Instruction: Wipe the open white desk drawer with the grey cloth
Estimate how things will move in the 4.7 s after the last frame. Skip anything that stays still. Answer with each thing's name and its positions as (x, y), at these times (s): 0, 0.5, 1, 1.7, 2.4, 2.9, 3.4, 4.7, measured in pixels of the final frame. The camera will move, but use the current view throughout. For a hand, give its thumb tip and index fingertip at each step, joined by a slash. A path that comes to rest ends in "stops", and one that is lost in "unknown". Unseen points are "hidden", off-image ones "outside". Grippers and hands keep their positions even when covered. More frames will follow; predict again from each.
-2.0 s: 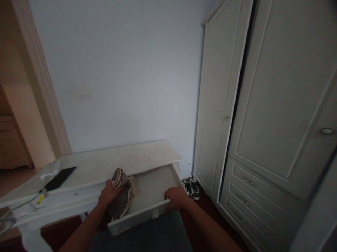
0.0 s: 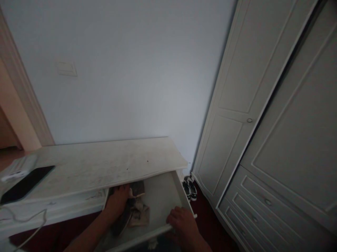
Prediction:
grey and beige cloth: (134, 207) hidden hidden (156, 215) (141, 207) (153, 193) (167, 200) (146, 195)
right hand: (166, 239)/(168, 224) (161, 231)/(169, 226) (163, 226)/(170, 224) (161, 238)/(171, 224) (163, 222)/(170, 223) (163, 221)/(170, 222) (161, 235)/(169, 221) (164, 221)/(170, 222)

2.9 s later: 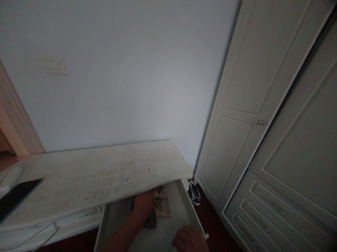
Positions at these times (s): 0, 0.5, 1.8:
grey and beige cloth: (157, 206) (172, 214) (148, 208)
left hand: (150, 196)/(156, 187) (172, 229)/(176, 198) (136, 199)/(150, 188)
right hand: (170, 241)/(177, 242) outside/(177, 241) (171, 242)/(178, 242)

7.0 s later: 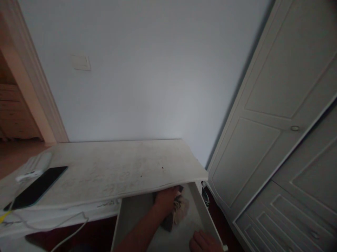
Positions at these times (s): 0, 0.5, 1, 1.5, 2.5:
grey and beige cloth: (176, 208) (173, 234) (162, 204) (186, 222) (182, 214)
left hand: (174, 204)/(179, 188) (168, 250)/(177, 224) (160, 197)/(165, 188) (188, 229)/(193, 214) (181, 210)/(187, 198)

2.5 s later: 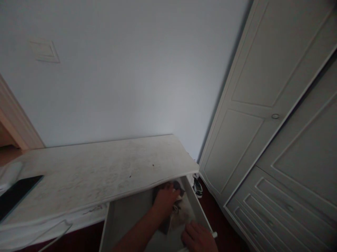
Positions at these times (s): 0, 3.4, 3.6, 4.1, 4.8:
grey and beige cloth: (175, 208) (156, 222) (136, 220) (167, 200) (163, 224)
left hand: (173, 204)/(179, 192) (155, 238)/(166, 225) (129, 225)/(144, 209) (163, 188)/(169, 181) (165, 231)/(173, 226)
right hand: (180, 235)/(183, 235) (181, 235)/(183, 234) (182, 236)/(184, 236) (179, 236)/(184, 237) outside/(184, 237)

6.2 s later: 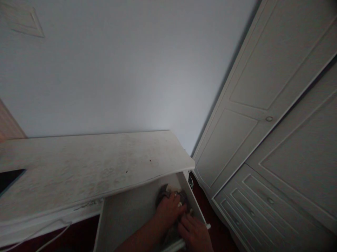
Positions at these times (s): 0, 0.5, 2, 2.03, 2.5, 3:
grey and beige cloth: (173, 206) (133, 214) (109, 236) (106, 240) (103, 250) (150, 251)
left hand: (181, 211)/(185, 205) (125, 212)/(139, 197) outside/(98, 222) (98, 250)/(100, 218) outside/(100, 231) outside/(152, 243)
right hand: (169, 243)/(179, 229) (168, 251)/(180, 232) (171, 247)/(179, 231) (171, 247)/(179, 231) (169, 248)/(180, 233) (176, 243)/(177, 231)

